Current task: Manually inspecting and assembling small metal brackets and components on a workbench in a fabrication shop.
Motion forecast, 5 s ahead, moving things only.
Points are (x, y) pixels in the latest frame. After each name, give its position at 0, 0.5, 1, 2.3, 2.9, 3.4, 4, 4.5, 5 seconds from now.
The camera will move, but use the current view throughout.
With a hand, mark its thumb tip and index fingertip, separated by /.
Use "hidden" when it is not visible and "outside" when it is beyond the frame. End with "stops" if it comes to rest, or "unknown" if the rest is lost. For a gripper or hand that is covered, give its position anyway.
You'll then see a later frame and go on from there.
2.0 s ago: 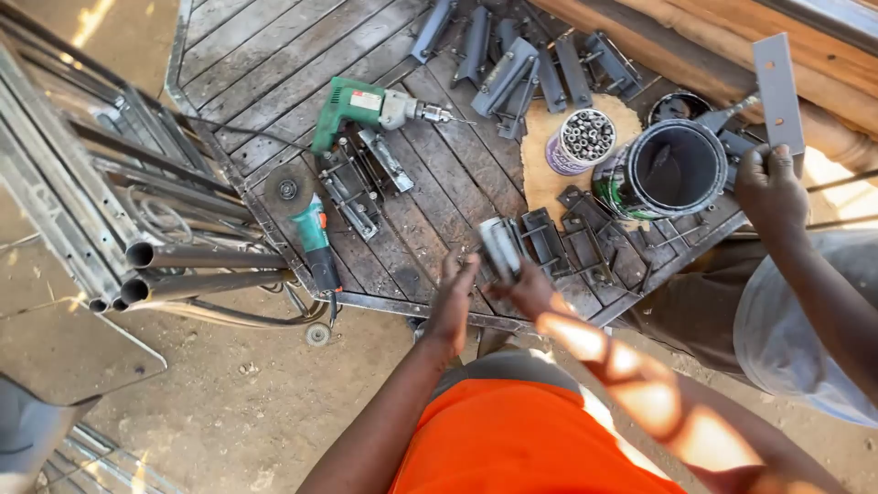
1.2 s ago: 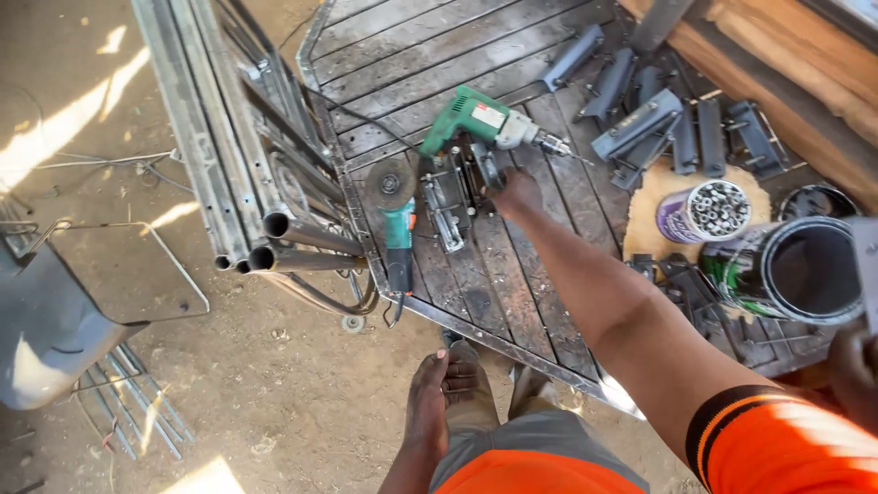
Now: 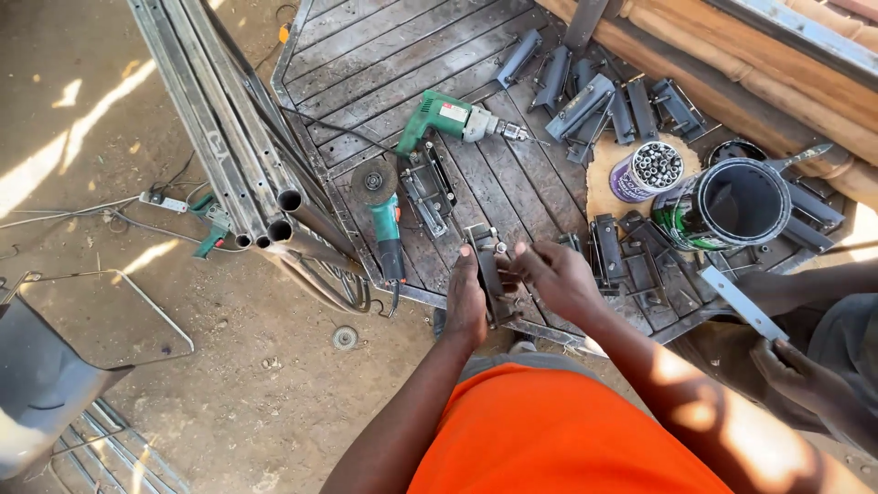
dark metal bracket with bolts: (490, 274) (482, 292) (479, 290) (498, 280) (475, 274) (466, 270) (459, 262) (464, 260) (471, 262)
left hand: (466, 248)/(504, 255) (463, 254)/(479, 259) (462, 256)/(486, 265) (453, 250)/(493, 259) (420, 231)/(444, 236) (410, 230)/(443, 238) (410, 221)/(436, 229) (415, 212)/(435, 221) (425, 212)/(452, 229)
right hand: (517, 249)/(515, 271) (499, 251)/(485, 257) (487, 256)/(474, 250) (510, 241)/(494, 246) (507, 278)/(491, 308) (506, 299)/(488, 294) (504, 282)/(479, 287) (502, 285)/(480, 289) (502, 277)/(482, 289)

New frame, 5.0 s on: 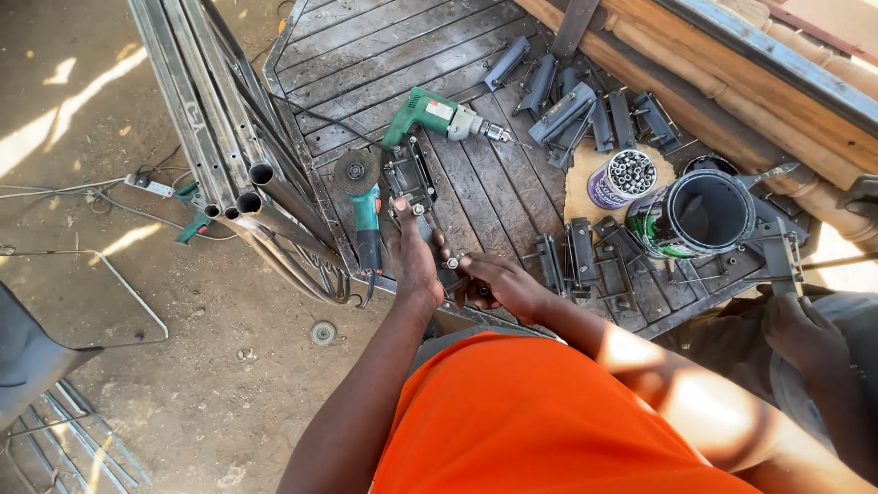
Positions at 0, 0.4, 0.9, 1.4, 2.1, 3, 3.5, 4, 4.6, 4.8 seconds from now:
dark metal bracket with bolts: (434, 244) (434, 250) (423, 250) (421, 255) (423, 249) (423, 246) (426, 244) (432, 242) (450, 240) (451, 235)
left hand: (395, 196)/(422, 217) (400, 213)/(419, 233) (442, 219)/(400, 228) (426, 213)/(394, 246) (428, 201)/(389, 229) (433, 204)/(395, 232) (436, 202)/(398, 227) (438, 197)/(398, 222) (463, 196)/(434, 216) (461, 193)/(434, 214)
right hand: (468, 267)/(449, 278) (468, 258)/(445, 278) (470, 275)/(467, 273) (465, 259)/(453, 269) (472, 246)/(451, 253) (477, 255)/(451, 254) (475, 263)/(453, 252) (472, 232)/(457, 241) (478, 220)/(468, 219) (485, 203)/(468, 207)

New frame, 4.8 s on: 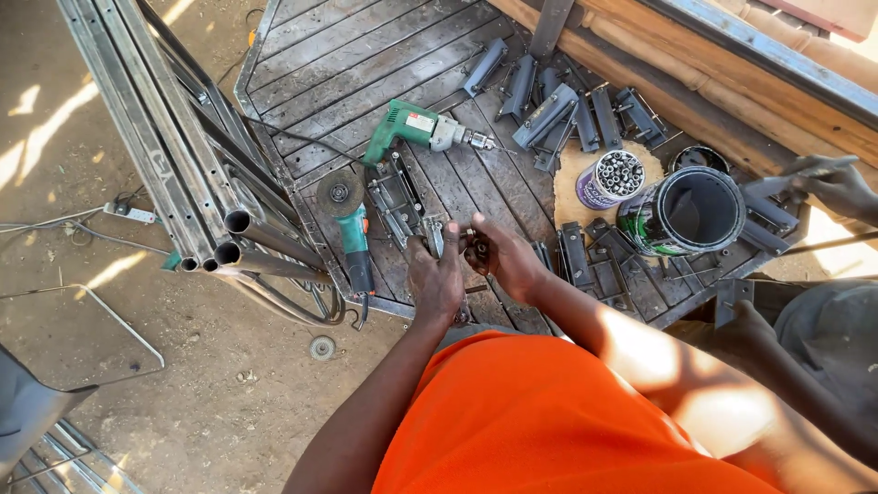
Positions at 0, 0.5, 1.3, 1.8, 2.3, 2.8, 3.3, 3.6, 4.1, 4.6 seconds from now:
dark metal bracket with bolts: (443, 261) (444, 259) (450, 255) (456, 261) (457, 268) (455, 283) (459, 305) (460, 318) (448, 330) (427, 354)
left hand: (450, 220)/(424, 238) (454, 214)/(427, 231) (465, 210)/(434, 226) (478, 223)/(445, 236) (484, 236)/(452, 249) (475, 247)/(442, 258) (484, 274)/(445, 287) (477, 287)/(448, 302) (454, 297)/(430, 314) (435, 314)/(422, 333)
right hand: (475, 225)/(459, 230) (473, 244)/(463, 227) (481, 220)/(478, 226) (484, 238)/(488, 226) (495, 237)/(490, 236) (490, 258)/(486, 265) (495, 285)/(495, 277) (501, 302)/(493, 280) (489, 291)/(486, 284) (624, 164)/(611, 159)

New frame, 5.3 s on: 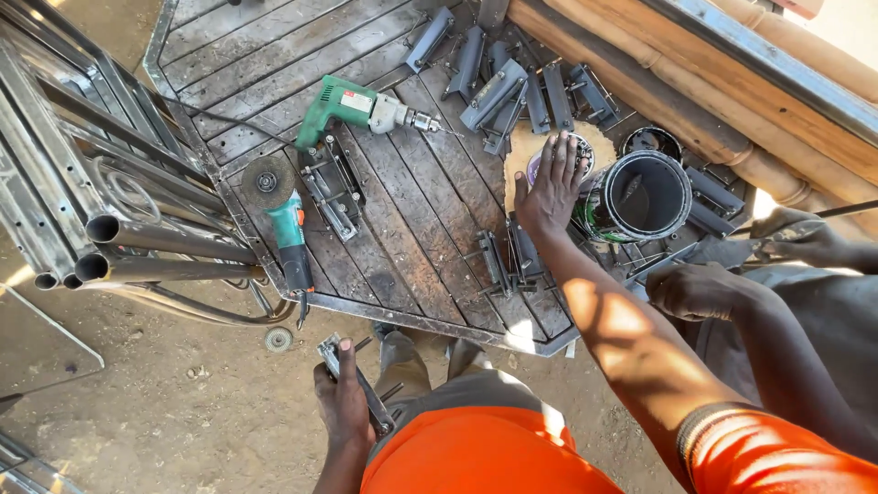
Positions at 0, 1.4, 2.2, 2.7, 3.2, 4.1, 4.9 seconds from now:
dark metal bracket with bolts: (357, 387) (509, 218) stops
dark metal bracket with bolts: (343, 170) (335, 172) (335, 230) (378, 298) (374, 314) (364, 305) (363, 280)
left hand: (344, 340)/(340, 359) (330, 332)/(353, 344) (273, 263)/(314, 253) (390, 292)/(386, 277) (385, 289)/(369, 293) (369, 296)/(369, 283) (370, 276)/(367, 263)
right hand: (520, 172)/(554, 137) (336, 190)/(351, 175) (355, 256)/(343, 243) (388, 302)/(386, 293) (389, 323)/(387, 318) (384, 296)/(369, 275) (400, 236)/(368, 247)

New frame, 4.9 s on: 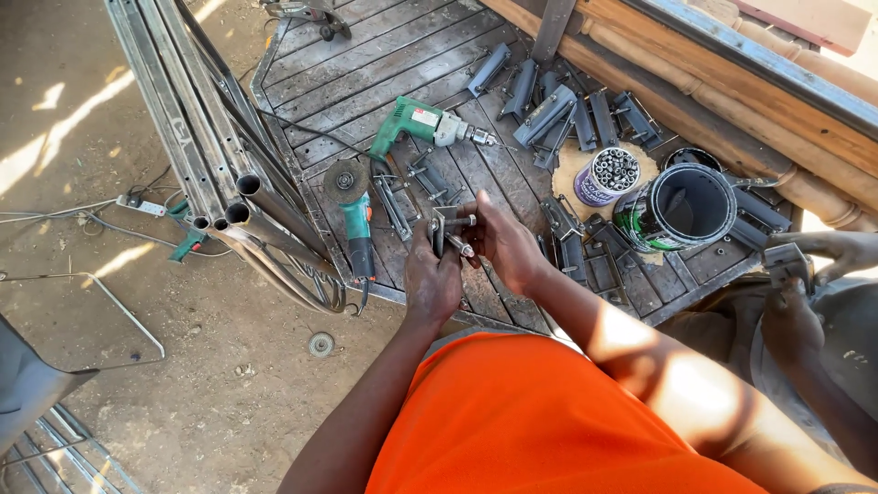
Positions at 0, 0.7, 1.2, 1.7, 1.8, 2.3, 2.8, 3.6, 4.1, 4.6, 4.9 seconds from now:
dark metal bracket with bolts: (446, 243) (446, 226) (431, 230) (420, 233) (423, 232) (419, 227) (419, 228) (418, 227) stops
left hand: (453, 237)/(449, 230) (451, 220)/(453, 213) (421, 211)/(382, 213) (409, 213)/(380, 201) (416, 211)/(383, 198) (415, 220)/(386, 200) (416, 208)/(379, 184) (432, 181)/(389, 195) (419, 187)/(383, 215) (411, 187)/(380, 224) (411, 181)/(379, 221)
right hand: (483, 204)/(452, 215) (483, 183)/(454, 203) (459, 250)/(452, 268) (461, 259)/(455, 270) (454, 248)/(447, 269) (457, 252)/(446, 265) (457, 260)/(447, 263) (456, 235)/(447, 257) (455, 240)/(458, 248) (471, 223)/(459, 234) (475, 226)/(466, 237)

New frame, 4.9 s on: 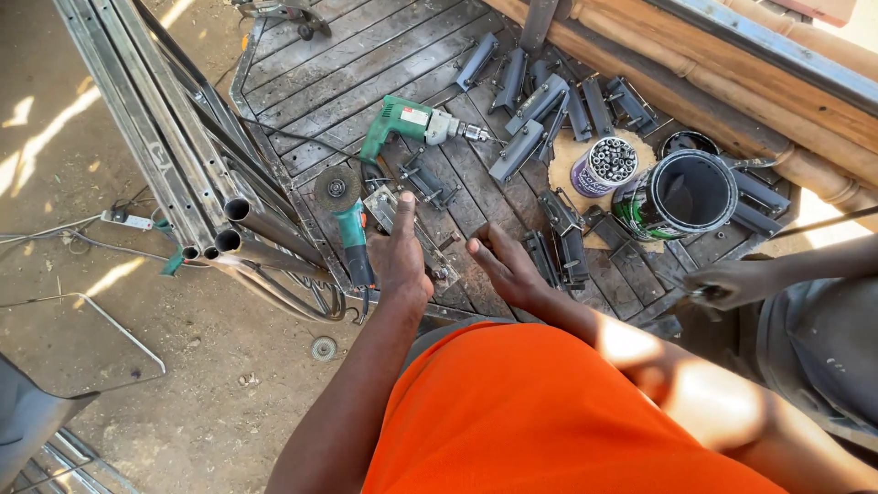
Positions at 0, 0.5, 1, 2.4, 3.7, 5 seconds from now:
dark metal bracket with bolts: (412, 240) (416, 235) (417, 235) (450, 263) (440, 269) (408, 348)
left hand: (409, 194)/(376, 234) (417, 191)/(381, 230) (423, 188)/(381, 226) (449, 194)/(464, 218) (435, 216)/(442, 232) (398, 298)/(408, 328)
right hand: (477, 235)/(468, 246) (464, 218)/(447, 236) (459, 219)/(461, 241) (450, 217)/(461, 216) (454, 215)/(464, 223) (585, 150)/(612, 131)

